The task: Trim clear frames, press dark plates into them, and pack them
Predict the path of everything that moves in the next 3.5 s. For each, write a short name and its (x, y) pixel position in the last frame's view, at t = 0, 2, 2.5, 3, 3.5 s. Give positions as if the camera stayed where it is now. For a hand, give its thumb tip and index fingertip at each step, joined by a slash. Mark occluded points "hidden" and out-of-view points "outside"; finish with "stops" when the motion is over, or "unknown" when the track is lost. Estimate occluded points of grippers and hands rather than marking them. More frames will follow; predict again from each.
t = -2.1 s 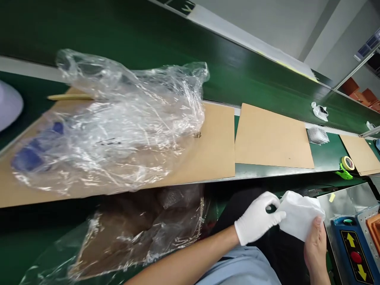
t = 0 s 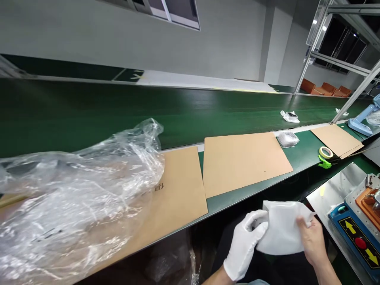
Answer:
large clear plastic bag: (77, 207) (77, 207) (83, 186) (93, 193) (87, 244)
left hand: (267, 222)/(267, 215) (177, 255)/(183, 249) (43, 262)/outside outside unknown

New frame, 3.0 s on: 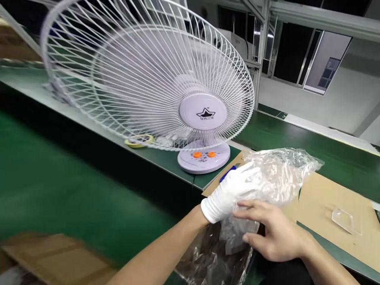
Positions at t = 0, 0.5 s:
large clear plastic bag: (274, 180) (259, 202)
left hand: (251, 185)/(259, 174) (217, 211)/(229, 224)
right hand: (252, 224)/(239, 211) (292, 174)/(293, 175)

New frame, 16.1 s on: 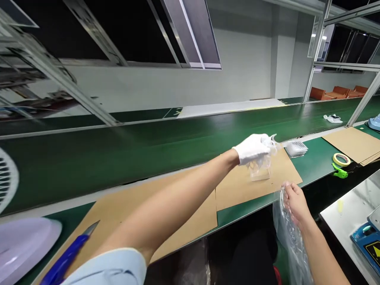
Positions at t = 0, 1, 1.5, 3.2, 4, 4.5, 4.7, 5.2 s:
large clear plastic bag: (291, 241) (296, 219) (296, 235) outside outside (193, 262) (206, 283) outside
bunch of whitish plastic strips: hidden (275, 155) (276, 155) (268, 161) stops
right hand: (285, 179)/(283, 188) (302, 198)/(300, 211) (305, 210)/(302, 221) unknown

